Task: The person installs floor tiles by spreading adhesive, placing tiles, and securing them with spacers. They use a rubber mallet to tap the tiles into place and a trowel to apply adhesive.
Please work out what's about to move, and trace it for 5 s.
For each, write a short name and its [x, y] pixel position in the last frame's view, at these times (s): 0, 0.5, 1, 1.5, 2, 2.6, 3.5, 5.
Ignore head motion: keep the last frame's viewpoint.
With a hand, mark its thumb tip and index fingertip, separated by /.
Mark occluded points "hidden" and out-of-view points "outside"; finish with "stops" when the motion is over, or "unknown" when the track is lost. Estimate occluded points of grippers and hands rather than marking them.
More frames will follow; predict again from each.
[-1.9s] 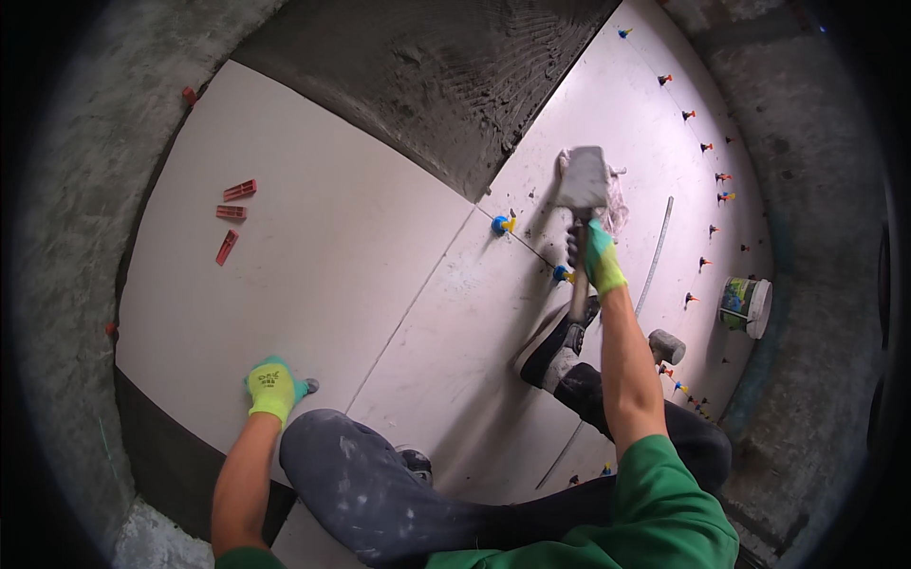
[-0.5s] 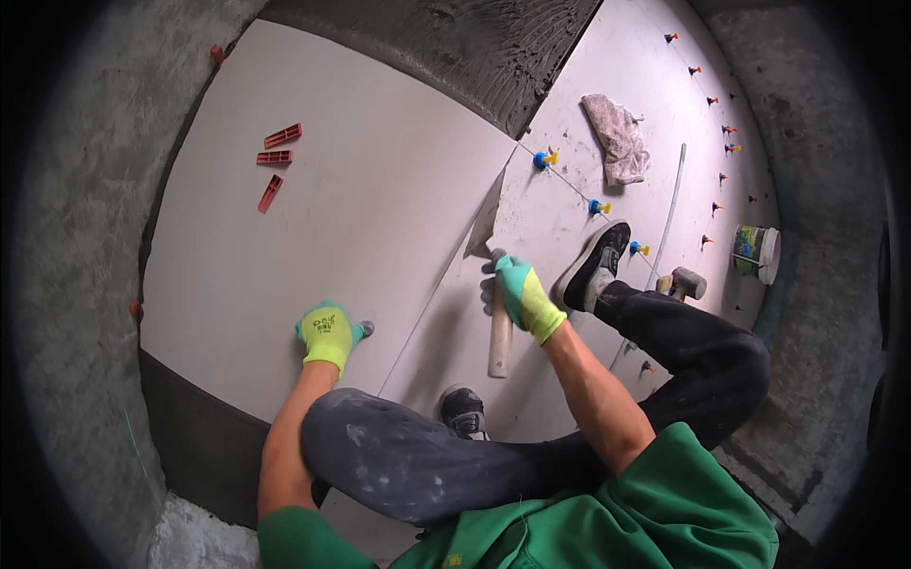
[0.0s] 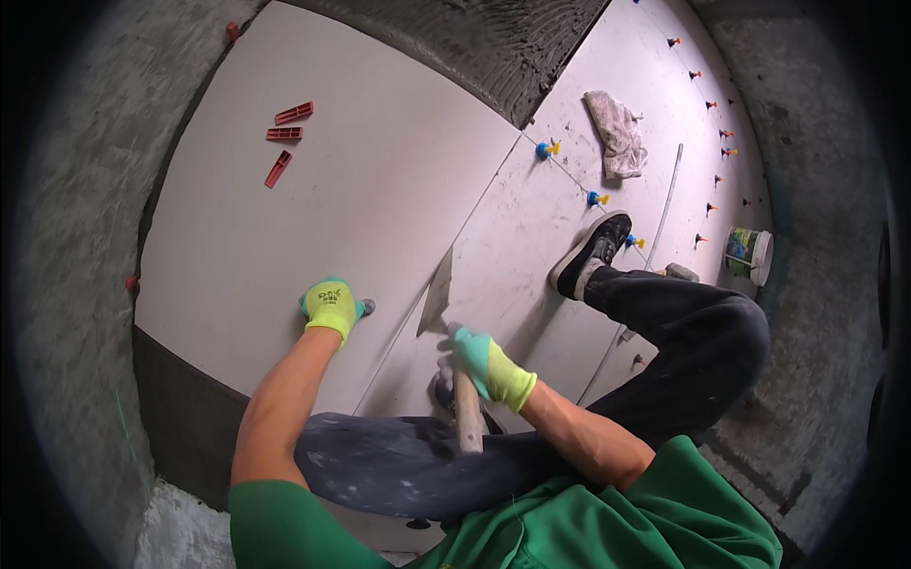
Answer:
trowel with wooden handle: [451, 331] [732, 84] [644, 87] [626, 89] stops
left hand: [369, 305]/[339, 304] [371, 305]/[342, 300] [372, 314]/[340, 308] [492, 152]/[464, 173] [475, 206]/[448, 222] [341, 431]/[337, 430] [428, 340]/[393, 343] [346, 382]/[338, 409]
right hand: [451, 323]/[440, 347] [752, 30]/[703, 19] [642, 99]/[645, 104] [631, 89]/[642, 86] [590, 62]/[588, 57] [530, 61]/[511, 55] [432, 136]/[417, 134] [404, 165]/[394, 168]

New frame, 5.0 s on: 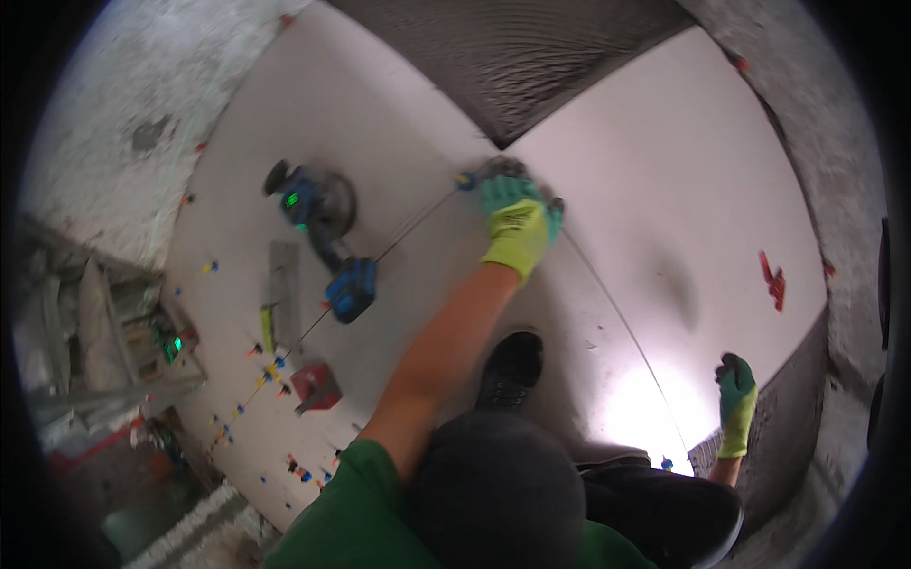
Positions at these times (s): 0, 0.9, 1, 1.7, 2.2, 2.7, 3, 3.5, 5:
rubber mallet: hidden [486, 557] [486, 557] [486, 557] [457, 549] [588, 548] [605, 521] [593, 518] [633, 503]
left hand: [557, 200]/[518, 164] [485, 175]/[505, 154] [512, 165]/[536, 146] [735, 138]/[735, 128] [689, 176]/[690, 152] [695, 273]/[707, 248] [684, 289]/[696, 265] [680, 281]/[692, 259] [696, 260]/[700, 230]
right hand: [728, 369]/[724, 357] [690, 539]/[675, 540] [669, 558]/[653, 558] [448, 554]/[435, 549] [434, 521]/[430, 519] [536, 556]/[526, 557] [543, 524]/[532, 525] [528, 503]/[519, 502] [587, 436]/[576, 430]

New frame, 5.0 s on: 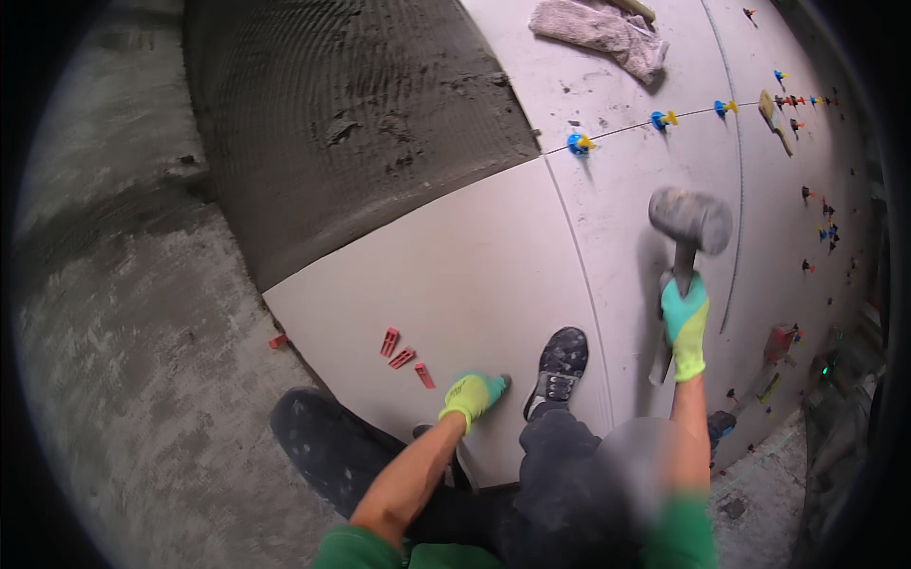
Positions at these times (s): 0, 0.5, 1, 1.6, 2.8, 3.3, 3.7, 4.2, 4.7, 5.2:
rubber mallet: [689, 232] [623, 319] [624, 313] [507, 380] [425, 366] [425, 388] [391, 439] [458, 432] [468, 412] [665, 395]
left hand: [502, 377]/[485, 388] [265, 333]/[265, 333] [281, 344]/[281, 347] [283, 339]/[280, 347] [409, 498]/[415, 501] [412, 480]/[418, 482] [419, 471]/[424, 473] [419, 472]/[423, 473] [411, 476]/[415, 479] [367, 358]/[369, 350]
right hand: [669, 276]/[672, 279] [623, 353]/[625, 356] [616, 360]/[618, 358] [565, 369]/[567, 358] [524, 302]/[518, 292] [516, 323]/[512, 313] [481, 387]/[482, 373] [542, 364]/[542, 356] [554, 365]/[556, 358] [632, 412]/[630, 415]

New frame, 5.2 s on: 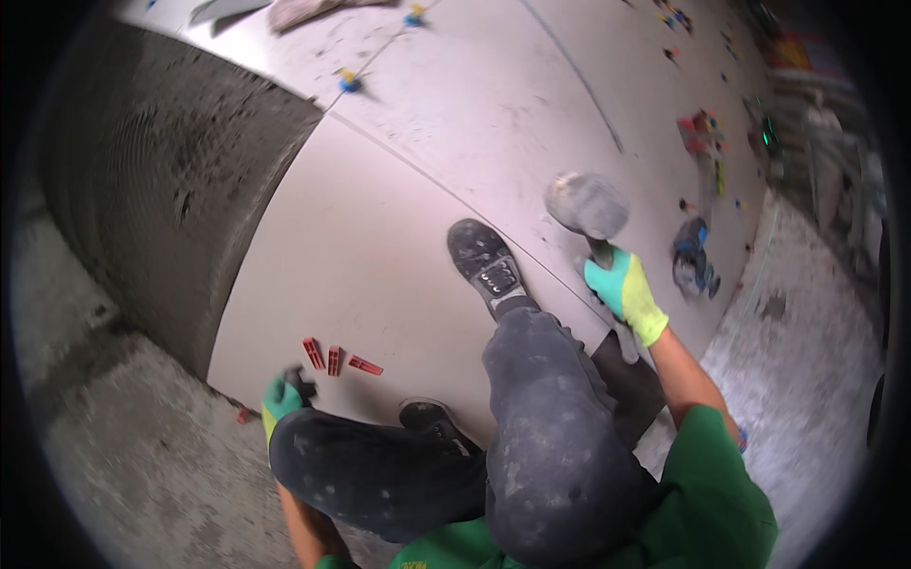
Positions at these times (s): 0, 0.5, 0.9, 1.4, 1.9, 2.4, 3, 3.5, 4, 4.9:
rubber mallet: [589, 215] [590, 355] [556, 389] [524, 350] [542, 346] [581, 241] [470, 387] [546, 147] [571, 121] [489, 189]
left hand: [307, 378]/[309, 372] [309, 297]/[318, 230] [354, 252]/[323, 192] [388, 217]/[331, 160] [426, 230]/[390, 189] [416, 198]/[394, 159] [423, 238]/[351, 188] [432, 217]/[359, 165] [440, 185]/[370, 133] [446, 260]/[378, 253]
right hand: [582, 264]/[585, 270] [574, 391]/[575, 393] [542, 417]/[537, 429] [510, 381]/[512, 381] [529, 368]/[525, 376] [581, 273]/[582, 273] [512, 358]/[512, 341] [555, 181]/[560, 171] [568, 154]/[577, 147] [518, 203]/[509, 197]

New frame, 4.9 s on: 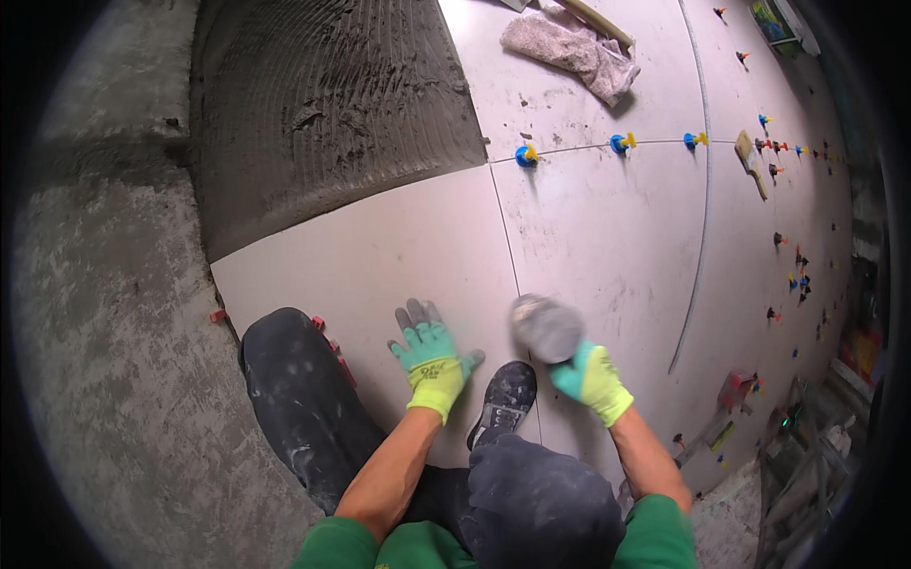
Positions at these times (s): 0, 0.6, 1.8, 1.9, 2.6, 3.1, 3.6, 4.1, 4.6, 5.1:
rubber mallet: [549, 331] [488, 329] [623, 291] [628, 295] [481, 304] [471, 284] [471, 268] [603, 314] [605, 342] [613, 347]
left hand: [473, 351]/[428, 302] [465, 352]/[424, 301] [511, 242]/[494, 186] [509, 237]/[494, 181] [456, 328]/[418, 287] [476, 337]/[425, 294] [478, 333]/[424, 289] [505, 277]/[496, 197] [555, 265]/[585, 208] [625, 259]/[659, 210]
right hand: [561, 361]/[558, 350] [518, 337]/[522, 323] [603, 303]/[601, 310] [609, 308]/[603, 313] [511, 341]/[519, 326] [518, 332]/[519, 314] [516, 301]/[522, 288] [586, 356]/[588, 351] [586, 381]/[588, 376] [704, 345]/[714, 343]

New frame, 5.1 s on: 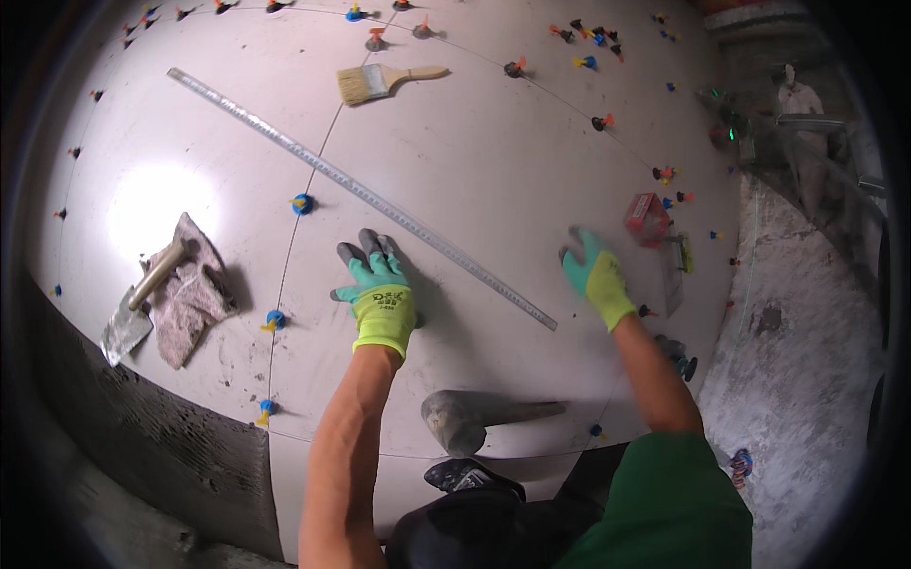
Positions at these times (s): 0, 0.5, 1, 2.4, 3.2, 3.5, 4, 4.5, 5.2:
handful of tile levelers: hidden [599, 39] [599, 39] [572, 42] [540, 140] [550, 120] [530, 223] [387, 392] [360, 432]
black and orange tile leveler: hidden hidden hidden hidden hidden hidden hidden [332, 417] [286, 487]
left hand: [408, 315]/[381, 242] [397, 322]/[360, 240] [497, 187]/[492, 154] [528, 183]/[521, 152] [485, 210]/[498, 187] [357, 437]/[315, 424] [388, 435]/[327, 424] [362, 448]/[354, 430] [293, 476]/[292, 485]
right hand: [565, 251]/[575, 229] [545, 187]/[573, 170] [537, 154]/[547, 135] [565, 30]/[578, 40] [527, 146]/[551, 135] [540, 120]/[549, 119] [525, 206]/[526, 198] [400, 385]/[396, 368] [370, 429]/[365, 413]

